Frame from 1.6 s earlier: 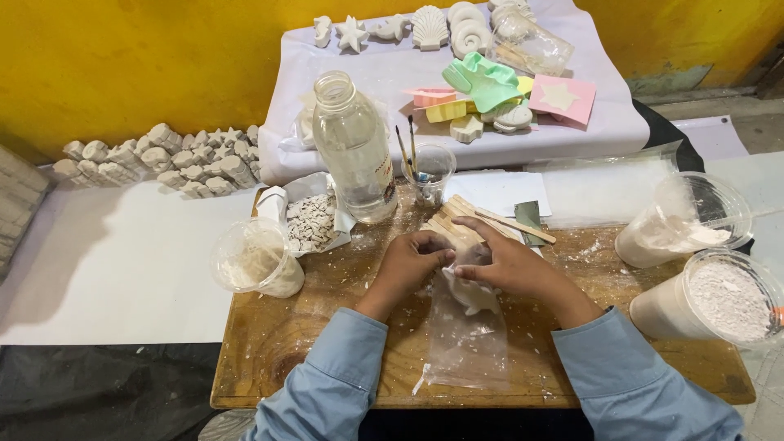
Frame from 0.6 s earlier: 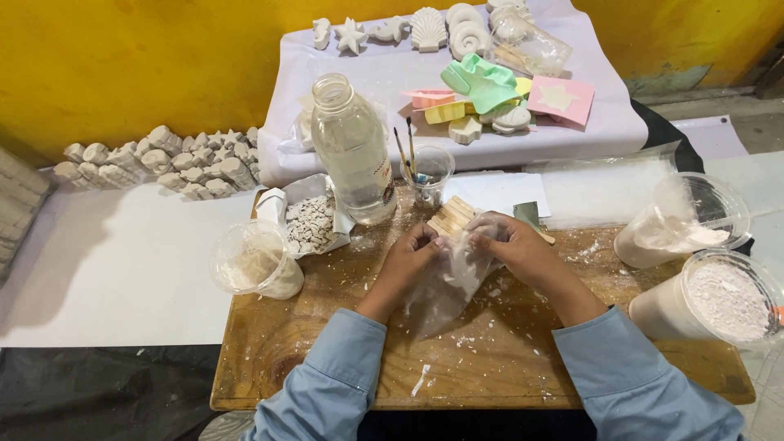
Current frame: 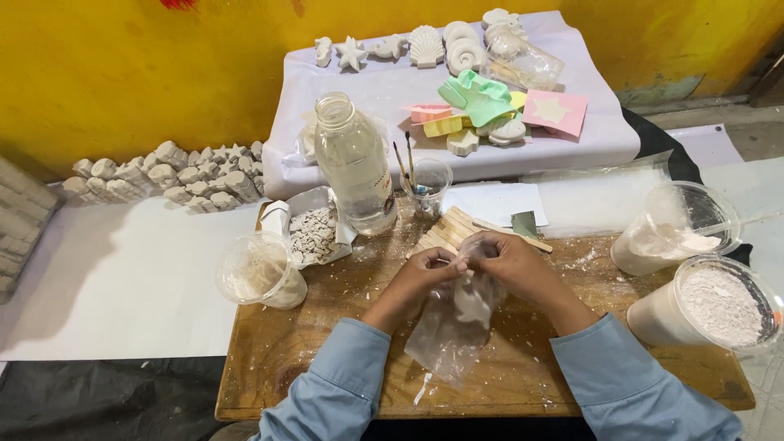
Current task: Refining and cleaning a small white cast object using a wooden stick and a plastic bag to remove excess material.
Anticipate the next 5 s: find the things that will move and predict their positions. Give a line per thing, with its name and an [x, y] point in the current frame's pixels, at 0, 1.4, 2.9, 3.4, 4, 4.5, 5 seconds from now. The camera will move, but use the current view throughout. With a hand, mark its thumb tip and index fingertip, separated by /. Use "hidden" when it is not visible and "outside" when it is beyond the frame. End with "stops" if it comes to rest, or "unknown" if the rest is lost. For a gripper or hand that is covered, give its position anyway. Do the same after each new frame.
clear plastic bag: [456, 316] [455, 296] [475, 242] [486, 211] [478, 227] [468, 230] [486, 244]
small white plaster cast: [472, 303] [455, 287] [448, 282] [457, 249] [450, 264] [445, 266] [451, 277]
left hand: [470, 266]/[460, 265] [443, 244]/[440, 243] [439, 272]/[468, 266] [441, 240]/[444, 224] [439, 241]/[440, 237] [434, 232]/[437, 237] [447, 270]/[452, 235]
right hand: [463, 268]/[458, 256] [458, 269]/[463, 282] [489, 194]/[467, 218] [452, 230]/[461, 223] [434, 254]/[445, 225] [443, 248]/[441, 244] [567, 154]/[533, 153]

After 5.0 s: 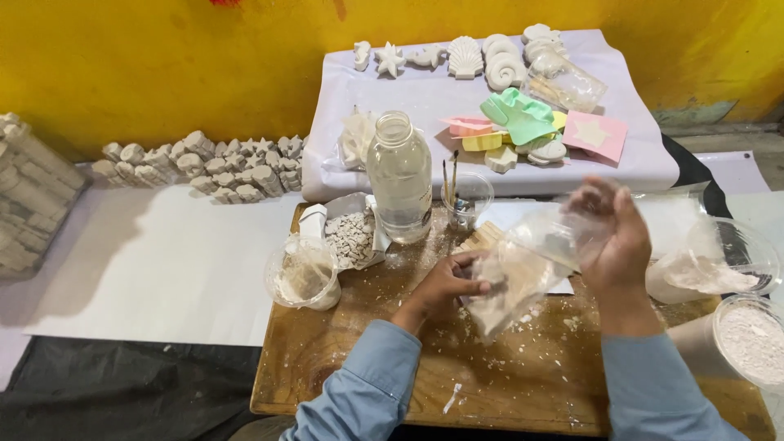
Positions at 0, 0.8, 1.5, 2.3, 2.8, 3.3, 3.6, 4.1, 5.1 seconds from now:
clear plastic bag: [529, 267] [545, 341] [536, 275] [503, 252] [513, 243] [520, 246] [518, 248] [538, 307] [517, 247]
small white plaster cast: [488, 294] [479, 335] [483, 297] [469, 273] [467, 257] [471, 259] [470, 261] [481, 305] [468, 263]
small blue paint packet: hidden hidden hidden hidden hidden [542, 186] [544, 218] [512, 332] [509, 280]
thin wooden paintbrush: [454, 181] [454, 181] [454, 181] [454, 181] [454, 181] [454, 181] [454, 181] [454, 181] [625, 189]
left hand: [487, 288]/[488, 251] [483, 329]/[511, 294] [490, 292]/[495, 248] [481, 267]/[449, 207] [473, 263]/[453, 217] [472, 266]/[459, 235] [474, 270]/[461, 237] [484, 303]/[487, 267] [469, 268]/[461, 241]
right hand: [625, 190]/[589, 185] [459, 201]/[467, 185] [468, 212]/[454, 203] [464, 210]/[459, 192] [533, 125]/[543, 97] [551, 186]/[547, 176] [559, 212]/[547, 210] [478, 212]/[473, 182] [745, 125]/[697, 150]

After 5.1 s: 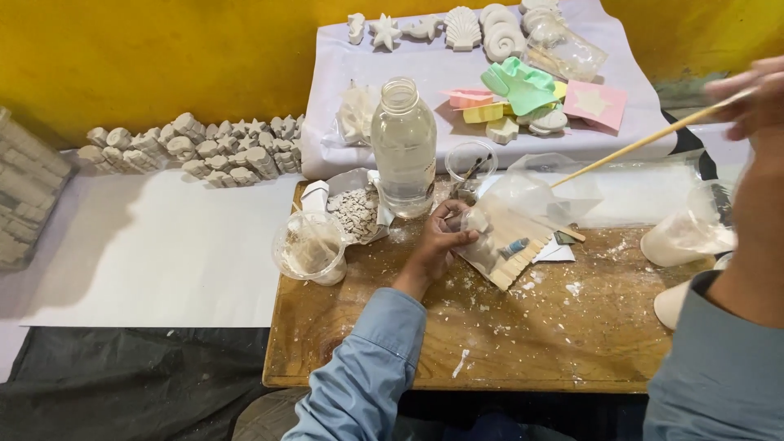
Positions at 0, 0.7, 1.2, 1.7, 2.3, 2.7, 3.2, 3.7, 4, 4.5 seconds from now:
clear plastic bag: [524, 214] [521, 222] [520, 210] [529, 232] [517, 256] [509, 255] [505, 255] [499, 245] [504, 243] [507, 243]
small white plaster cast: [475, 233] [480, 239] [477, 237] [510, 249] [505, 279] [496, 274] [492, 274] [488, 280] [491, 277] [494, 277]
small blue paint packet: [516, 247] [519, 249] [518, 247] [555, 265] [544, 288] [534, 288] [524, 289] [526, 279] stops
thin wooden paintbrush: [643, 142] [524, 222] [507, 210] [523, 229] [506, 263] [496, 261] [490, 259] [489, 251] [488, 244] [494, 252]
left hand: [477, 237]/[468, 212] [478, 245]/[470, 215] [475, 244]/[469, 213] [495, 250]/[495, 218] [507, 234]/[512, 232] [485, 225]/[492, 219] [485, 234]/[483, 222] [498, 261]/[483, 218] [491, 238]/[487, 234] [499, 238]/[489, 240]
right hand: [761, 75]/[710, 104] [546, 193]/[550, 184] [568, 183]/[546, 167] [552, 233]/[548, 221] [547, 275]/[545, 255] [531, 256]/[512, 247] [532, 251]/[541, 245] [505, 255]/[503, 251] [538, 223]/[509, 235] [519, 236]/[514, 253]

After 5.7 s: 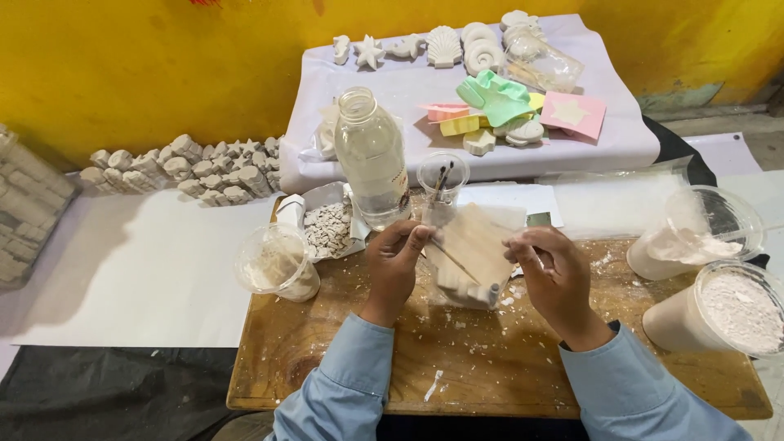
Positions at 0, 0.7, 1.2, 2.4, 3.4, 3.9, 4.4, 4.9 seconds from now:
clear plastic bag: [472, 255] [473, 257] [473, 274] [468, 279] [468, 280] [470, 283] [461, 284] [590, 106]
small white plaster cast: [461, 287] [462, 291] [464, 291] [464, 295] [462, 294] [464, 295] [457, 295] [547, 161]
small blue paint packet: [492, 293] [494, 299] [496, 298] [494, 302] [495, 301] [527, 264] [564, 223] [606, 176]
thin wooden paintbrush: [454, 262] [458, 264] [460, 271] [468, 282] [461, 274] [471, 283] [529, 201] [609, 86]
left hand: [429, 223]/[432, 229] [441, 234]/[440, 225] [442, 238]/[444, 245] [467, 262]/[454, 231] [439, 240]/[436, 245] [468, 262]/[463, 241] [461, 249]/[455, 237] [438, 241]/[446, 243]
right hand: [516, 245]/[518, 235] [505, 244]/[505, 226] [513, 244]/[507, 245] [505, 255]/[488, 248] [487, 258]/[480, 244] [488, 260]/[477, 256] [475, 279]/[472, 263] [630, 95]/[608, 109]

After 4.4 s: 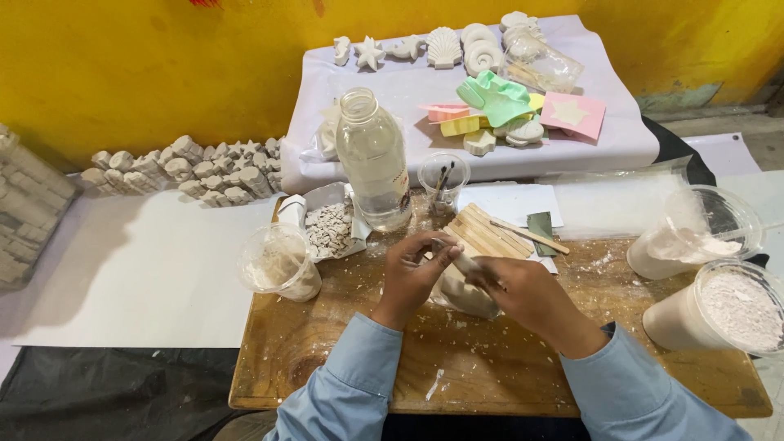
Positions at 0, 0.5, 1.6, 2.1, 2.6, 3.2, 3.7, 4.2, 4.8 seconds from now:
clear plastic bag: [463, 283] [591, 105] [398, 107] [408, 120] stops
small white plaster cast: [459, 294] [548, 160] hidden hidden hidden hidden hidden hidden hidden
small blue paint packet: [565, 221] [607, 174] hidden hidden hidden hidden hidden hidden hidden
thin wooden paintbrush: [530, 200] [610, 86] [386, 88] hidden hidden hidden hidden hidden hidden
clear plastic bag: [616, 201] [616, 201] [616, 201] [616, 201] [616, 201] [628, 193] [624, 184] [602, 164] [472, 267]
left hand: [462, 247]/[457, 236] [440, 240]/[448, 242] [440, 230]/[446, 225] [438, 232]/[446, 226] [436, 234]/[443, 230] [433, 232]/[441, 228] [433, 230]/[440, 225] [442, 233]/[448, 226] [455, 241]/[460, 231]
right hand: [477, 278]/[473, 262] [630, 94]/[609, 108] [407, 92]/[412, 93] [498, 54]/[496, 53] [572, 197]/[577, 198] [568, 191]/[581, 196] [590, 168]/[591, 168] [603, 164]/[604, 168] [475, 239]/[474, 231]

